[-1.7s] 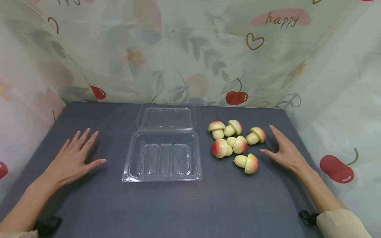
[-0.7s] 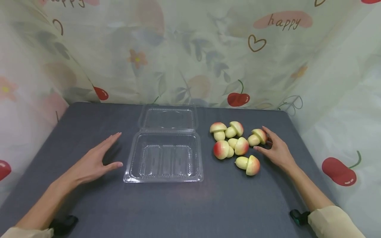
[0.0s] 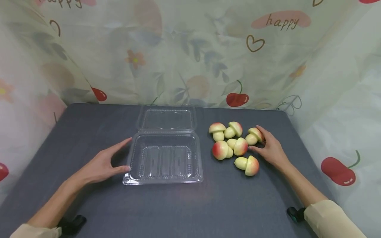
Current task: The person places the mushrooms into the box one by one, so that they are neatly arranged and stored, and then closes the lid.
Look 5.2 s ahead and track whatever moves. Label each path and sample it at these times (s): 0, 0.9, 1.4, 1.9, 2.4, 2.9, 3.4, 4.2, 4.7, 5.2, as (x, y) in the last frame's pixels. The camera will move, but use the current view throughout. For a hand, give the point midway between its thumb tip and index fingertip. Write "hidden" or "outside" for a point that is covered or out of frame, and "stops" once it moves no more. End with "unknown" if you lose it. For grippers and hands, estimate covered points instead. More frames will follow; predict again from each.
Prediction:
red-capped toy mushroom: (254, 136) (256, 135) (259, 133) (258, 131) (250, 129) (238, 130) (226, 130) (205, 132) (191, 136) (182, 138)
right hand: (250, 136) (252, 134) (255, 132) (254, 130) (247, 129) (236, 131) (225, 130) (205, 131) (192, 136) (183, 138)

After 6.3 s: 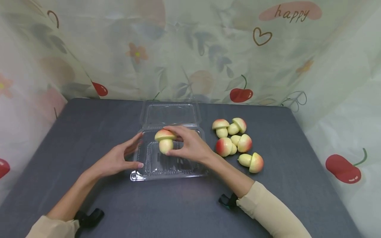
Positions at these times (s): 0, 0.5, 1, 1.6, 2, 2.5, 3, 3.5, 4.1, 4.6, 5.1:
red-capped toy mushroom: (166, 140) (161, 141) (156, 144) (154, 144) (154, 145) (154, 149) stops
right hand: (166, 140) (161, 140) (156, 143) (155, 143) (155, 143) (158, 142) (169, 136) (181, 135) (193, 135) (208, 136) (220, 140)

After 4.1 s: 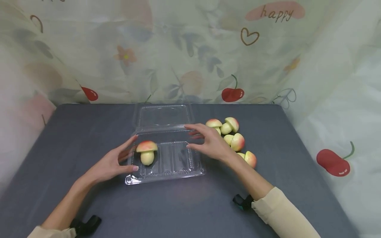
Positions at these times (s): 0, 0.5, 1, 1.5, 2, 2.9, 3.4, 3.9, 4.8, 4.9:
red-capped toy mushroom: (248, 159) (248, 159) (248, 159) (248, 159) (248, 159) (244, 166) (243, 167) (240, 162) (225, 154) (222, 153)
right hand: (186, 136) (200, 137) (213, 141) (225, 145) (235, 150) (236, 163) (235, 165) (233, 160) (219, 153) (217, 153)

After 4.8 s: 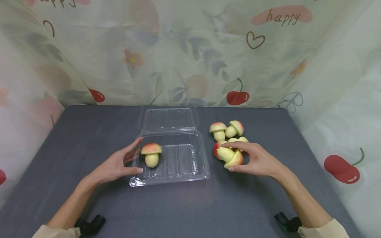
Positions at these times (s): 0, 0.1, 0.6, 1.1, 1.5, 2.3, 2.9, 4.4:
red-capped toy mushroom: (231, 157) (228, 156) (211, 153) (193, 155) (182, 159) (168, 166) (161, 168) (157, 168)
right hand: (224, 156) (222, 156) (206, 154) (188, 156) (177, 159) (164, 165) (157, 167) (159, 162)

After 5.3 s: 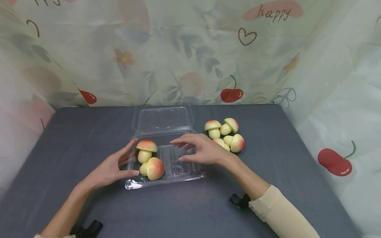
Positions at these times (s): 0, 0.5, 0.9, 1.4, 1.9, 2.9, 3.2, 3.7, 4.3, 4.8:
right hand: (176, 151) (190, 145) (202, 142) (213, 140) (226, 139) (231, 142) (229, 144) (230, 144) (234, 140) (232, 137)

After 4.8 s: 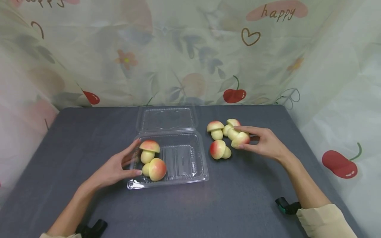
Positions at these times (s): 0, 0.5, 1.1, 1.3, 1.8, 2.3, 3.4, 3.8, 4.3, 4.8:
red-capped toy mushroom: (239, 138) (230, 136) (217, 137) (212, 137) (199, 139) (189, 141) (175, 148) (171, 150) stops
right hand: (235, 138) (228, 137) (214, 138) (209, 138) (198, 141) (188, 142) (171, 147) (168, 149) (167, 148) (173, 145)

